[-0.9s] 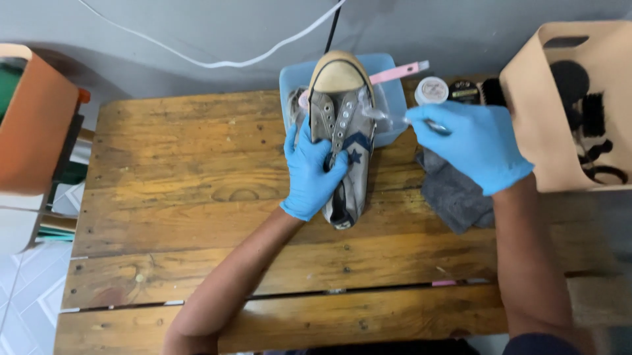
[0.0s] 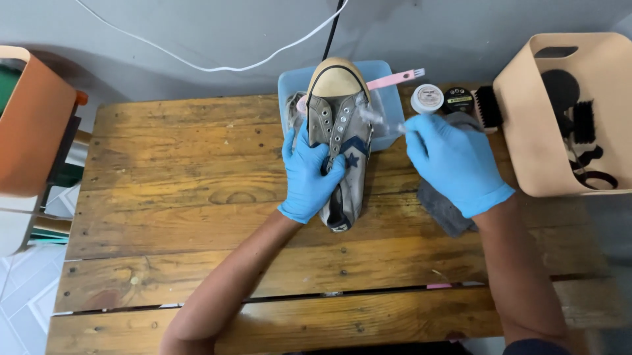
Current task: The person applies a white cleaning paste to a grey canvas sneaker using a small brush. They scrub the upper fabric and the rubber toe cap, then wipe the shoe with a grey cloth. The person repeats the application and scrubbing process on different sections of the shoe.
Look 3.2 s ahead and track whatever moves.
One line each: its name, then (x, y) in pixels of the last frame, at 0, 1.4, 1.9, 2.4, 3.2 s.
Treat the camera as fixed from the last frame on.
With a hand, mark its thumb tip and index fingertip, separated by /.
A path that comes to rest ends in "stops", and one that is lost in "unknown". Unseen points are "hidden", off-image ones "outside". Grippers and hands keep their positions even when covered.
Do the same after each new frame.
small clear-handled brush: (389, 123) (378, 126) (385, 137) (388, 125) (372, 138)
right hand: (410, 130)/(415, 135) (405, 140)/(397, 128) (402, 149)/(402, 155) (398, 138)/(398, 126) (394, 139)/(415, 145)

